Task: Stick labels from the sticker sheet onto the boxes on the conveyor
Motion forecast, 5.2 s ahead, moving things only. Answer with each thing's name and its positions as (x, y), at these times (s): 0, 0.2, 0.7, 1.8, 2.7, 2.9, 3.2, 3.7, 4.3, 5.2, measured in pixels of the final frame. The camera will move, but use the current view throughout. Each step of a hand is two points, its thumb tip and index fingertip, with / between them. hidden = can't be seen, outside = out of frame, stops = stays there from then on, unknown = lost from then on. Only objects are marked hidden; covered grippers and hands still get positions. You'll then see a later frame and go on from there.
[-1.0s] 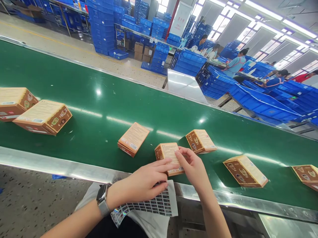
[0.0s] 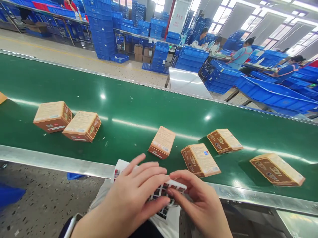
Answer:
sticker sheet: (159, 195) (162, 202) (163, 199) (152, 198) (169, 201) (173, 191) (163, 196) (165, 187) (155, 197) (174, 188)
brown and cream box: (162, 142) (162, 142) (162, 142) (185, 154) (204, 158) (267, 171) stops
brown and cream box: (82, 126) (82, 126) (82, 126) (82, 126) (82, 126) (82, 126) (82, 126) (82, 126) (176, 141) (204, 147)
left hand: (160, 183)/(165, 177) (169, 184)/(169, 188) (170, 183)/(163, 194) (174, 188)/(167, 191) (189, 187)/(184, 191) (183, 176)/(182, 182) (169, 175)/(169, 179) (165, 175)/(166, 181) (167, 172)/(167, 178) (177, 173)/(178, 177)
right hand: (170, 189)/(170, 178) (172, 191)/(170, 193) (181, 189)/(177, 183) (195, 146)/(190, 148) (219, 151)/(222, 150) (193, 171)/(192, 164) (184, 171)/(178, 169) (181, 177)/(174, 178) (182, 135)/(180, 137) (194, 146)/(192, 143)

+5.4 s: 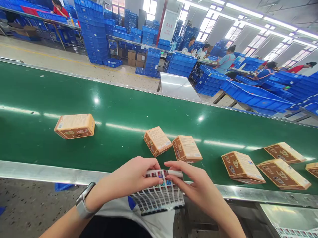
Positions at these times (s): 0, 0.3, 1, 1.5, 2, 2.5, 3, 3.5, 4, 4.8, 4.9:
sticker sheet: (158, 193) (153, 196) (151, 207) (154, 208) (161, 201) (166, 196) (152, 191) (148, 195) (151, 193) (143, 206) (142, 209)
brown and cream box: (158, 141) (158, 141) (166, 148) (174, 149) (181, 150) (272, 169) stops
brown and cream box: (75, 126) (75, 126) (75, 126) (75, 126) (75, 126) (75, 126) (75, 126) (75, 126) (75, 126) (153, 155) (155, 156)
left hand: (161, 179)/(159, 180) (156, 177)/(152, 186) (161, 184)/(162, 189) (167, 180)/(168, 186) (175, 181)/(175, 186) (175, 175)/(176, 179) (156, 170)/(153, 177) (154, 172)/(153, 178) (156, 169)/(152, 178) (153, 192)/(151, 198) (153, 194)/(150, 201)
right hand: (169, 175)/(163, 168) (169, 175)/(164, 179) (173, 148)/(180, 137) (183, 141)/(180, 142) (190, 144)/(189, 146) (200, 144)/(200, 143) (169, 167)/(163, 165) (166, 168)/(161, 173) (170, 170)/(161, 171) (157, 144)/(154, 132) (166, 139)/(164, 136)

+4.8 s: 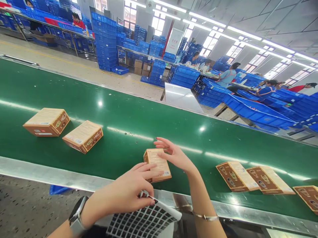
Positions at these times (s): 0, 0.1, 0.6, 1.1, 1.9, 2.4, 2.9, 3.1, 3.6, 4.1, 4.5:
sticker sheet: (142, 219) (141, 223) (149, 227) (154, 230) (164, 208) (153, 218) (134, 214) (130, 215) (137, 218) (147, 216) (157, 204)
brown and cream box: (158, 165) (160, 167) (169, 167) (180, 169) (264, 193) stops
brown and cream box: (83, 136) (83, 136) (83, 136) (83, 136) (83, 136) (83, 136) (145, 150) (149, 151) (157, 153) (167, 155) (198, 163)
left hand: (154, 205)/(151, 211) (153, 206)/(150, 214) (163, 208)/(157, 218) (174, 211)/(170, 217) (169, 193)/(168, 197) (157, 185)/(153, 195) (141, 190)/(138, 198) (142, 187)/(139, 195) (152, 191)/(150, 199) (161, 194)/(157, 200) (159, 180)/(158, 184)
right hand: (160, 153)/(157, 140) (169, 149)/(167, 145) (176, 158)/(174, 158) (185, 161)/(183, 162) (180, 193)/(176, 187) (173, 189)/(167, 194) (158, 143)/(157, 138) (160, 141)/(158, 142) (166, 145)/(165, 147) (179, 145)/(183, 144) (166, 179)/(162, 177)

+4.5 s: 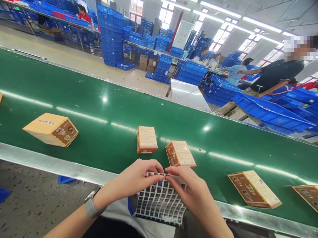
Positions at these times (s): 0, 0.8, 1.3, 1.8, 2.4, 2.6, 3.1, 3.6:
sticker sheet: (160, 200) (156, 205) (162, 209) (165, 210) (138, 220) (141, 218) (144, 209) (144, 216)
brown and cream box: (147, 140) (162, 144) (170, 145) (177, 147) (194, 155) stops
brown and cream box: (51, 130) (51, 130) (51, 130) (51, 130) (112, 147) (126, 161) (136, 153) (136, 153)
left hand: (162, 177)/(162, 180) (159, 173)/(158, 179) (169, 175)/(166, 182) (176, 180)/(172, 186) (137, 218)/(137, 215) (140, 208)/(138, 212) (148, 189)/(147, 193) (145, 198)/(146, 203)
right hand: (170, 176)/(166, 174) (175, 139)/(173, 140) (178, 138)/(176, 139) (186, 140)/(190, 139) (113, 163)/(122, 131) (129, 154)/(132, 136) (157, 182)/(151, 180) (170, 158)/(168, 159)

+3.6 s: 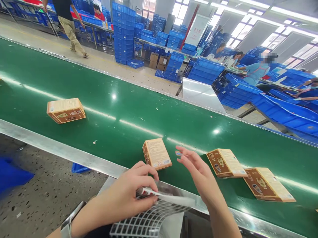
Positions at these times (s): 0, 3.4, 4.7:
sticker sheet: (152, 212) (151, 178) (143, 195)
brown and cream box: (66, 110) (66, 110) (145, 152)
left hand: (154, 194)/(154, 199) (150, 162)/(142, 172) (140, 174)/(129, 187)
right hand: (180, 157)/(177, 159) (161, 164)/(157, 156) (151, 152)/(140, 128)

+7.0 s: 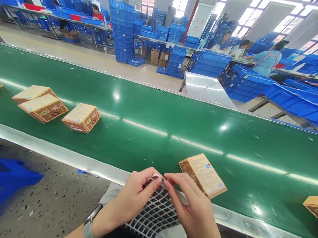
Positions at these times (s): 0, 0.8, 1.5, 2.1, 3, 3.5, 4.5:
sticker sheet: (157, 212) (151, 195) (137, 184) (148, 195) (145, 200) (168, 211) (137, 196)
brown and cream box: (81, 118) (81, 118) (114, 131) (140, 148) (160, 154) (173, 160) (204, 169)
left hand: (163, 178)/(162, 190) (154, 166)/(147, 179) (136, 185)/(139, 190) (146, 180)/(149, 187) (168, 194)/(166, 198) (169, 196)/(168, 207) (135, 167)/(134, 173)
right hand: (168, 185)/(163, 180) (165, 177)/(161, 177) (122, 145)/(125, 112) (154, 137)/(152, 138) (171, 146)/(171, 150) (187, 147)/(190, 149) (160, 147)/(158, 145)

